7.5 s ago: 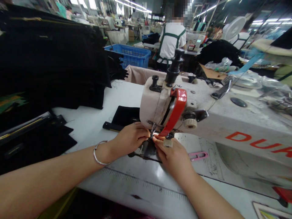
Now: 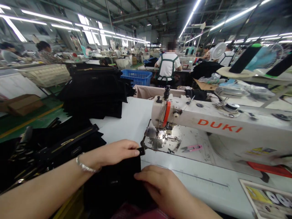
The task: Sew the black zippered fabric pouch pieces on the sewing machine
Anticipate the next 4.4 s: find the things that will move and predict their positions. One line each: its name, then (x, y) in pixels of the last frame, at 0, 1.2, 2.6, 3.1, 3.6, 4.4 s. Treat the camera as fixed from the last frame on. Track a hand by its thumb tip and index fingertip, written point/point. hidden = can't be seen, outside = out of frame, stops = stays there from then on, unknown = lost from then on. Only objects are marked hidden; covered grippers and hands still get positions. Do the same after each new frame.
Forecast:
black zippered fabric pouch: (116, 181) (137, 137) (138, 138) (138, 138) (139, 135) (140, 132)
left hand: (141, 152)/(139, 158) (154, 140)/(160, 137) (150, 146)/(156, 142) (150, 151)/(158, 149) (152, 149)/(158, 147) (152, 145)/(156, 147)
right hand: (149, 181)/(134, 178) (160, 145)/(155, 144) (171, 142)/(170, 141) (159, 155)/(156, 156) (161, 152)/(157, 153) (161, 152)/(157, 147)

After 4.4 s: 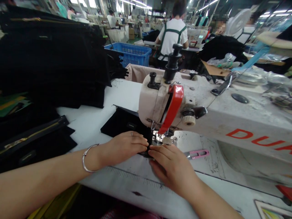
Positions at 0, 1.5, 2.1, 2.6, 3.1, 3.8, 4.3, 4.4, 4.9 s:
black zippered fabric pouch: (129, 127) (129, 114) (127, 171) (131, 159) (132, 161) (132, 155) (133, 149) (133, 149) (135, 140)
left hand: (141, 150)/(148, 151) (143, 131)/(152, 132) (143, 141)/(148, 145) (132, 202)/(145, 192) (133, 208)/(145, 206) (129, 199)/(142, 201) (131, 186)/(139, 190) (130, 188)/(140, 192) (132, 176)/(143, 177)
right hand: (153, 162)/(148, 154) (154, 157)/(148, 148) (157, 159)/(145, 150) (147, 213)/(141, 210) (151, 218)/(141, 214) (151, 214)/(141, 203) (148, 209)/(140, 196) (148, 208)/(140, 197) (148, 192)/(141, 179)

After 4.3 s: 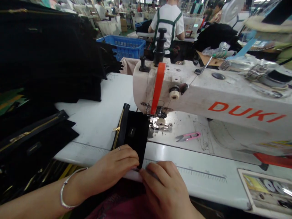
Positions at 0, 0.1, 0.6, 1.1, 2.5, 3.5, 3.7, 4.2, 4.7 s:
black zippered fabric pouch: (131, 135) (131, 135) (133, 127) (133, 116) (132, 101) (123, 134) (122, 134) (125, 123) (125, 113)
left hand: (132, 165)/(139, 168) (131, 166)/(140, 168) (132, 157)/(142, 157) (139, 138)/(145, 140) (144, 119)/(148, 122) (141, 153)/(147, 145) (142, 156)/(148, 146) (143, 141)/(148, 134) (144, 130)/(148, 127)
right hand: (147, 181)/(140, 172) (147, 180)/(140, 172) (147, 168)/(140, 158) (150, 148)/(145, 142) (152, 136)/(148, 129) (157, 144)/(146, 143) (156, 145)/(147, 145) (157, 139)/(148, 132) (159, 134)/(153, 131)

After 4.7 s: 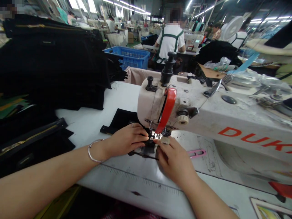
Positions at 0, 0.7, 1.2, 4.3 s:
black zippered fabric pouch: (126, 124) (125, 124) (125, 121) outside
black zippered fabric pouch: (28, 155) (28, 155) (28, 155) (49, 144)
left hand: (146, 144)/(150, 141) (147, 141)/(150, 142) (149, 136)/(151, 137) (45, 128)/(42, 125)
right hand: (161, 149)/(155, 145) (156, 148)/(150, 143) (157, 146)/(151, 138) unknown

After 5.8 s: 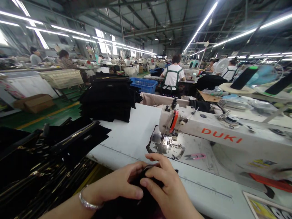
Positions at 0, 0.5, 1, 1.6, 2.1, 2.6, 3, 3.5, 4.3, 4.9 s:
black zippered fabric pouch: (137, 198) (139, 193) (141, 195) (122, 181) (143, 140) (144, 139) (144, 139) (146, 138) (147, 138) (147, 134)
left hand: (145, 197)/(154, 171) (144, 175)/(145, 171) (142, 173)/(143, 173) (145, 159)/(143, 162) (161, 138)/(162, 137) (157, 144)/(163, 142) (158, 143)/(164, 141) (156, 153)/(161, 151) (156, 152)/(163, 150) (158, 151)/(164, 150)
right hand: (145, 180)/(144, 182) (155, 178)/(151, 181) (157, 178)/(157, 182) (153, 183)/(141, 178) (164, 152)/(158, 149) (162, 153)/(158, 149) (164, 152)/(159, 148) (183, 158)/(172, 153) (164, 162)/(161, 158) (166, 157)/(161, 156)

